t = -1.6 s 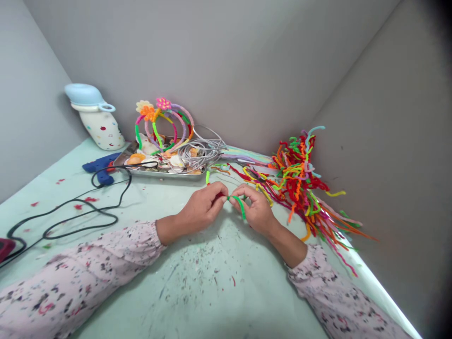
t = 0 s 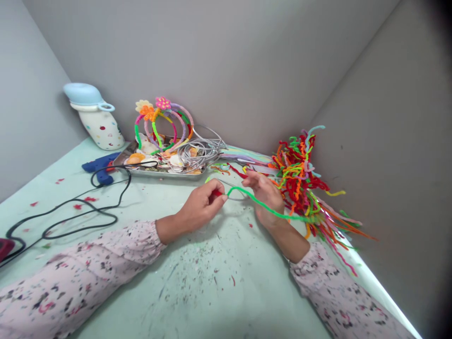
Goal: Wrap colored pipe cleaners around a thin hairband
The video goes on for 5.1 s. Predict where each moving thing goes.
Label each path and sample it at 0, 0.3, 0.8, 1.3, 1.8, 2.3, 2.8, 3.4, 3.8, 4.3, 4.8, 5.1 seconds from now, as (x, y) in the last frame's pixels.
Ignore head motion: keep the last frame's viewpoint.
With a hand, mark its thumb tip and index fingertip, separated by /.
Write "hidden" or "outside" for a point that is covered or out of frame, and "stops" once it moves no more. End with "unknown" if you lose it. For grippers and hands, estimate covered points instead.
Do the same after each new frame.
thin metal hairband partly wrapped in pipe cleaners: (215, 193) (215, 189) (217, 192) (218, 192) (218, 193) (218, 192) (219, 194) (219, 194) (220, 194) (220, 194) (217, 191) (213, 182)
green pipe cleaner: (266, 207) (263, 181) (266, 188) (253, 179) (242, 181) (239, 190) (241, 189) (248, 186) (250, 185) (251, 182) (243, 188) (244, 173)
left hand: (225, 197)/(223, 198) (222, 191)/(222, 191) (224, 194)/(224, 196) (224, 194)/(224, 196) (224, 194)/(225, 196) (225, 195)/(225, 196) (225, 196)/(225, 197) (225, 197)/(225, 198) (225, 197)/(226, 198) (225, 197)/(227, 198) (224, 192)/(229, 194) (219, 185)/(223, 184)
right hand: (259, 180)/(248, 177) (241, 193)/(241, 191) (230, 197)/(229, 193) (230, 197)/(229, 194) (230, 197)/(230, 195) (229, 197)/(231, 197) (230, 196)/(230, 200) (230, 197)/(231, 201) (231, 197)/(231, 203) (232, 195)/(232, 203) (241, 195)/(238, 190) (224, 211)/(217, 205)

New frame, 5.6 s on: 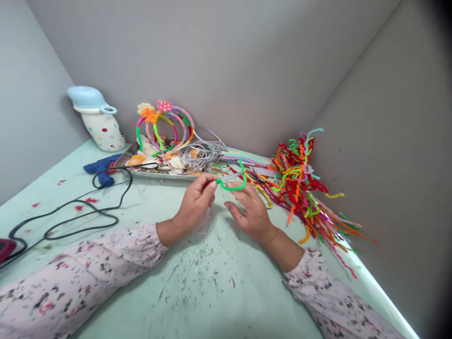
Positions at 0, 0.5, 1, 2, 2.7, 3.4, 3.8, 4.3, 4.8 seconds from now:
thin metal hairband partly wrapped in pipe cleaners: (213, 181) (214, 183) (219, 193) (219, 196) (219, 196) (219, 197) stops
green pipe cleaner: (242, 186) (247, 233) (270, 237) (267, 218) (264, 207) (258, 193) (256, 186) stops
left hand: (218, 183)/(219, 182) (218, 185)/(221, 184) (225, 196)/(230, 196) (226, 198)/(227, 199) (225, 199)/(227, 200) (225, 199)/(226, 201) (226, 201)/(228, 202) stops
right hand: (230, 204)/(224, 190) (238, 200)/(235, 188) (232, 198)/(232, 192) (230, 200)/(232, 199) (232, 199)/(232, 199) (234, 196)/(233, 200) (234, 196)/(233, 203) stops

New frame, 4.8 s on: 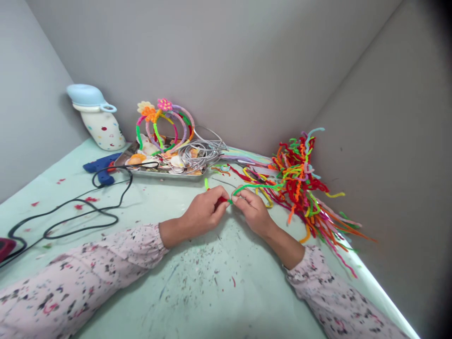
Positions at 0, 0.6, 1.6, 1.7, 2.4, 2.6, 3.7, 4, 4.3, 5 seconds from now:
green pipe cleaner: (257, 186) (252, 180) (246, 178) (246, 178) (241, 192) (241, 192) (247, 187) stops
right hand: (233, 197)/(234, 205) (232, 198)/(235, 194) (232, 197)/(229, 194) (232, 197)/(229, 194) (232, 198)/(232, 199) (233, 196)/(232, 199) (232, 197)/(232, 203) stops

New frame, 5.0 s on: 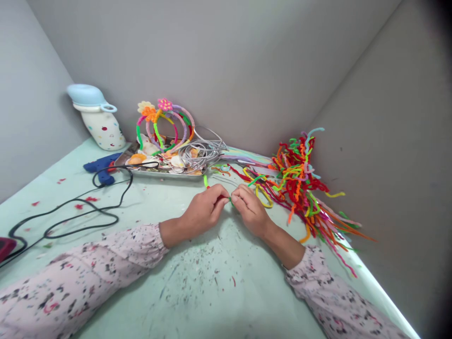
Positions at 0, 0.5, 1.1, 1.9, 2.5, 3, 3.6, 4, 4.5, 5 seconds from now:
thin metal hairband partly wrapped in pipe cleaners: (221, 196) (221, 197) (219, 193) (214, 188) (214, 185) (211, 179) (211, 181) (219, 191) stops
green pipe cleaner: (250, 185) (249, 185) (247, 185) (243, 178) (244, 187) (245, 190) (262, 195) (263, 240) (264, 237) (268, 229)
left hand: (227, 201)/(227, 201) (227, 200)/(227, 200) (225, 196)/(226, 197) (222, 190)/(223, 192) (220, 186)/(220, 186) (215, 180)/(215, 181) (218, 183)/(218, 186) (223, 195)/(226, 194) (225, 195)/(226, 196) (225, 195)/(226, 199)
right hand: (232, 196)/(234, 204) (233, 196)/(234, 205) (235, 196)/(233, 200) (235, 197)/(232, 195) (229, 205)/(230, 200) (224, 217)/(224, 201) (232, 202)/(223, 200) (234, 197)/(233, 190) (232, 198)/(229, 195) (233, 197)/(231, 196)

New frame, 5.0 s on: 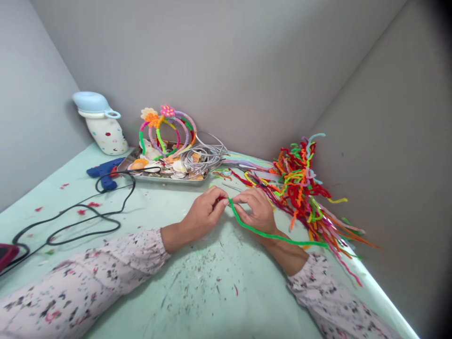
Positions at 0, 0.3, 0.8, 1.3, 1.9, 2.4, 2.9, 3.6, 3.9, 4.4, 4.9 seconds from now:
green pipe cleaner: (270, 236) (270, 223) (262, 198) (258, 193) (250, 188) (247, 186) (247, 187) (242, 183) (239, 183) (237, 183) (234, 185)
right hand: (235, 203)/(233, 202) (234, 204)/(235, 203) (232, 206)/(234, 206) (234, 203)/(233, 203) (235, 202)/(237, 208) (235, 201)/(239, 209) (236, 201)/(240, 211) (233, 203)/(234, 200) stops

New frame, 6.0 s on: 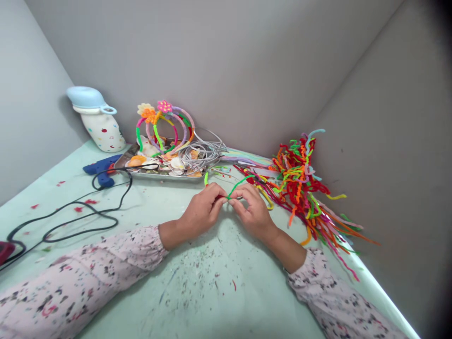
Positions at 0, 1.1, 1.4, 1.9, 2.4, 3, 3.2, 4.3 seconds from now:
thin metal hairband partly wrapped in pipe cleaners: (218, 196) (219, 197) (220, 197) (220, 197) (217, 194) (219, 192) (217, 188) (216, 180)
green pipe cleaner: (239, 183) (246, 187) (248, 186) (249, 186) (245, 198) (243, 202) (239, 195) (246, 202)
left hand: (225, 199)/(226, 202) (226, 200)/(226, 203) (227, 199)/(227, 203) (226, 199)/(227, 203) (226, 197)/(227, 198) (226, 195)/(229, 199) (223, 189)/(225, 193) (219, 181)/(220, 184)
right hand: (231, 200)/(231, 200) (233, 200)/(232, 204) (233, 200)/(233, 203) (233, 200)/(232, 204) (237, 199)/(235, 196) (233, 200)/(232, 196) (237, 199)/(238, 191) (239, 204)/(242, 202)

